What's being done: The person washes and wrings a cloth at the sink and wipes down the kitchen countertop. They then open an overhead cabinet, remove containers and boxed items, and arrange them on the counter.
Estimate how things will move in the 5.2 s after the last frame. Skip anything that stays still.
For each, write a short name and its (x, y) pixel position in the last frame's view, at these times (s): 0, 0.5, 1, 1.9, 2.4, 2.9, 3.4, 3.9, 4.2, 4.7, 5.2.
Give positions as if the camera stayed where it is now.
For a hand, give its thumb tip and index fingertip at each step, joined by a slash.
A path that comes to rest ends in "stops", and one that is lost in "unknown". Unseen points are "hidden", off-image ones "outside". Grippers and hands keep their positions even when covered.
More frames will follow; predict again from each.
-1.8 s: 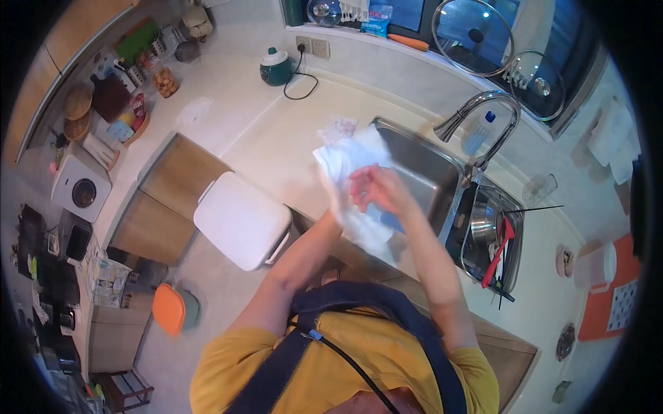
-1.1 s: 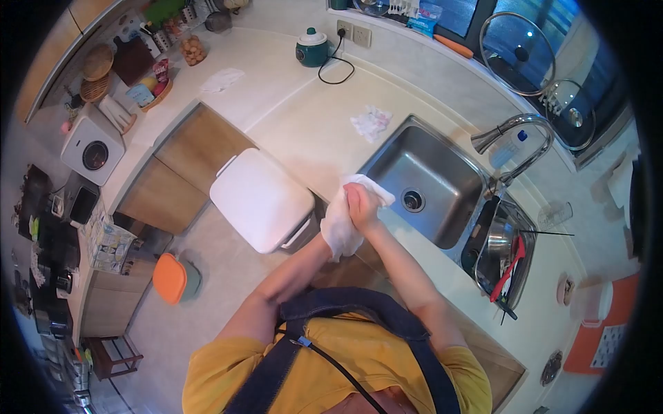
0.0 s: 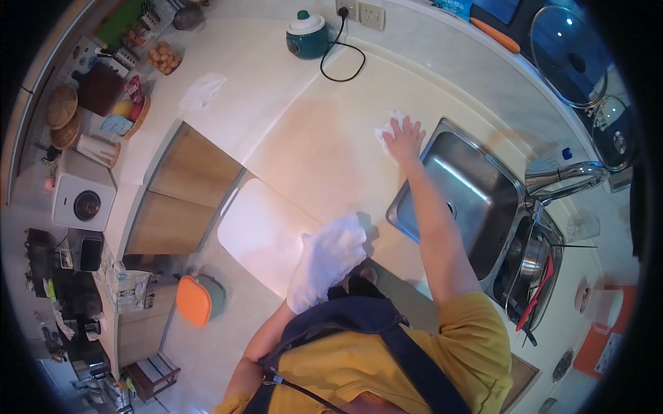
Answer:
large white towel: (326, 259) (312, 212) (349, 183) stops
small thin patterned cloth: (396, 132) (451, 198) (480, 213) (492, 191) (495, 191) (489, 192) (470, 193) (475, 206) (476, 193) (473, 200) (468, 201)
left hand: (364, 255)/(364, 245) (342, 191)/(343, 178) (456, 201)/(453, 191) (498, 204)/(502, 191) (501, 198)/(505, 188) (498, 193)/(501, 189) (477, 192)/(478, 184) (484, 205)/(488, 197) (486, 189)/(488, 187) (484, 185)/(482, 191) (474, 192)/(473, 194)
right hand: (388, 135)/(396, 118) (467, 187)/(453, 173) (503, 212)/(491, 194) (551, 218)/(548, 225) (547, 222)/(544, 226) (549, 221)/(549, 227) (488, 191)/(482, 194) (490, 200)/(489, 198) (488, 201)/(489, 196) (499, 194)/(494, 191) (492, 189)/(486, 188)

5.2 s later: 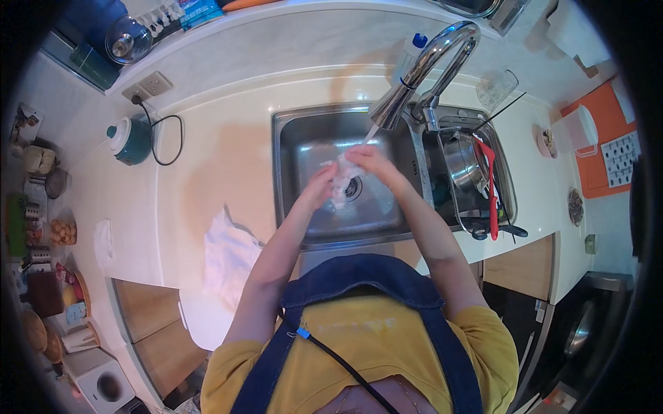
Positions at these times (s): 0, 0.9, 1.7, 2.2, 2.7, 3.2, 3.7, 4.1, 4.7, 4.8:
small thin patterned cloth: (343, 176) (343, 171) (337, 143) (343, 147) (328, 160) (343, 158) (355, 159) (362, 147) (371, 147) (373, 148)
left hand: (338, 168)/(342, 167) (329, 183)/(327, 172) (333, 135)/(331, 133) (349, 123)/(356, 120) (317, 143)/(324, 134) (333, 147)/(341, 137) (360, 136)/(366, 133) (346, 157)/(349, 146) (343, 157)/(343, 148) (349, 155)/(350, 144)
right hand: (352, 153)/(347, 154) (355, 145)/(355, 143) (358, 159)/(355, 154) (373, 159)/(364, 165) (367, 144)/(362, 144) (381, 135)/(378, 133) (369, 127)/(358, 134) (376, 119)/(375, 118) (398, 122)/(394, 126) (401, 129)/(397, 132)

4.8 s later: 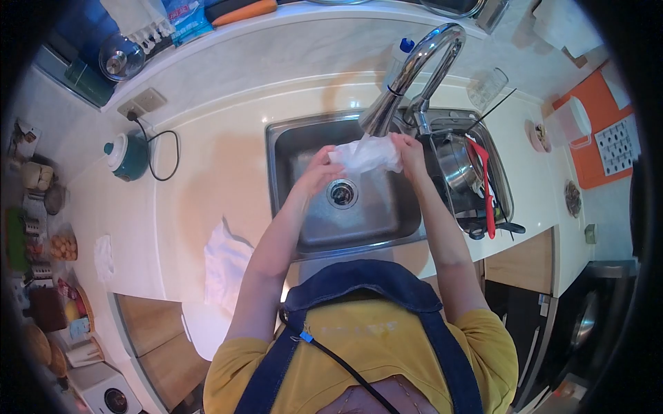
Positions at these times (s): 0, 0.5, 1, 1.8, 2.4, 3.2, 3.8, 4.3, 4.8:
small thin patterned cloth: (366, 155) (363, 173) (361, 165) (347, 148) (344, 149) (339, 154) (360, 159) (347, 160) (334, 158)
left hand: (342, 164)/(342, 153) (360, 156)/(367, 156) (344, 152)/(345, 149) (337, 143)/(334, 137) (331, 141)/(331, 135) (334, 134)/(336, 126) (360, 152)/(358, 146) (328, 167)/(326, 158) (334, 143)/(339, 138)
right hand: (392, 135)/(389, 139) (389, 185)/(389, 185) (387, 167)/(385, 171) (342, 167)/(345, 162) (359, 162)/(359, 163) (345, 170)/(346, 166) (362, 162)/(363, 155) (362, 149)/(361, 153) (338, 193)/(336, 187)

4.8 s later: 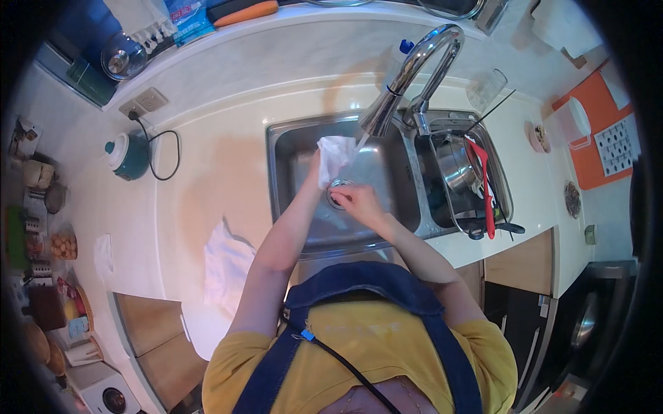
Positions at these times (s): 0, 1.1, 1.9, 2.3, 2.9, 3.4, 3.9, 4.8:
small thin patterned cloth: (334, 158) (332, 168) (355, 162) (361, 159) (355, 166) (360, 154) (356, 162) (360, 156)
left hand: (334, 143)/(339, 138) (319, 152)/(334, 158) (333, 146)/(336, 141) (354, 141)/(359, 138) (351, 172)/(365, 148) (340, 152)/(340, 137) (326, 149)/(330, 145) (364, 160)/(362, 153)
right hand: (338, 192)/(336, 187) (370, 146)/(369, 145) (385, 174)/(386, 171) (362, 197)/(360, 193) (367, 158)/(361, 158) (373, 142)/(373, 144) (376, 146)/(375, 148) (364, 139)/(362, 143)

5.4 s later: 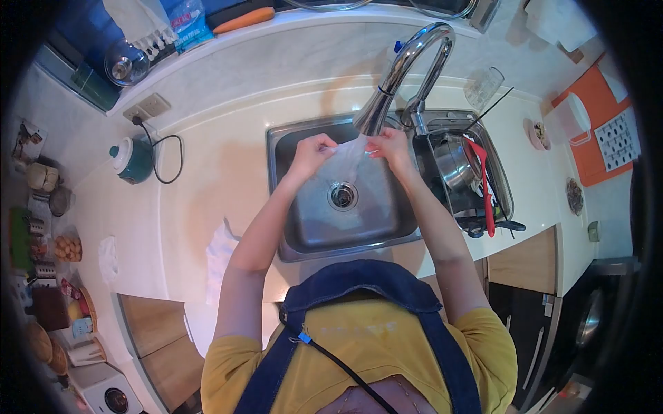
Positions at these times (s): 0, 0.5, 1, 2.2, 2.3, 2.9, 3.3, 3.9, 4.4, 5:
small thin patterned cloth: (349, 157) (343, 159) (335, 165) (349, 157) (338, 164) (333, 167) (329, 174) (316, 171) (315, 167) (311, 159)
left hand: (332, 151)/(331, 149) (323, 142)/(319, 150) (320, 143)/(314, 148) (340, 137)/(343, 137) (331, 145)/(334, 145) (344, 163)/(342, 159) (322, 151)/(325, 153) (302, 153)/(311, 154) (297, 151)/(317, 163) (295, 148)/(314, 162)
right hand: (369, 138)/(370, 136) (359, 145)/(359, 141) (363, 139)/(363, 134) (369, 164)/(358, 163) (361, 164)/(341, 161) (357, 150)/(330, 153) (337, 144)/(325, 156) (324, 151)/(316, 160) (325, 150)/(314, 162) (315, 142)/(314, 159)

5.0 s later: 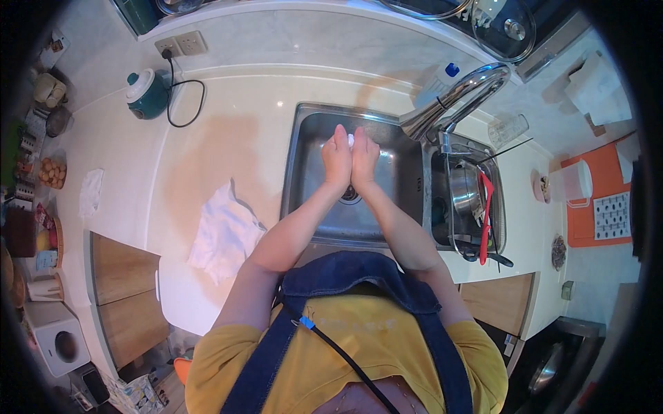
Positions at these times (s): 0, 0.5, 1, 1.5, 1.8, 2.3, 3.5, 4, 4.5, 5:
small thin patterned cloth: (350, 143) (353, 156) (362, 164) (357, 159) (355, 151) (340, 132) (341, 122) (344, 108) (347, 185) (356, 189)
left hand: (339, 127)/(351, 147) (336, 154)/(335, 149) (365, 165)/(359, 148) (344, 135)/(353, 137) (339, 128)/(363, 140) (333, 111)/(353, 128) (340, 101)/(350, 121) (339, 83)/(350, 107) (347, 173)/(343, 164) (349, 177)/(351, 170)
right hand: (360, 128)/(351, 143) (375, 138)/(371, 139) (372, 145)/(358, 143) (355, 143)/(354, 136) (362, 132)/(356, 147) (350, 115)/(336, 129) (350, 107)/(340, 115) (353, 89)/(343, 104) (346, 177)/(346, 164) (365, 162)/(357, 155)

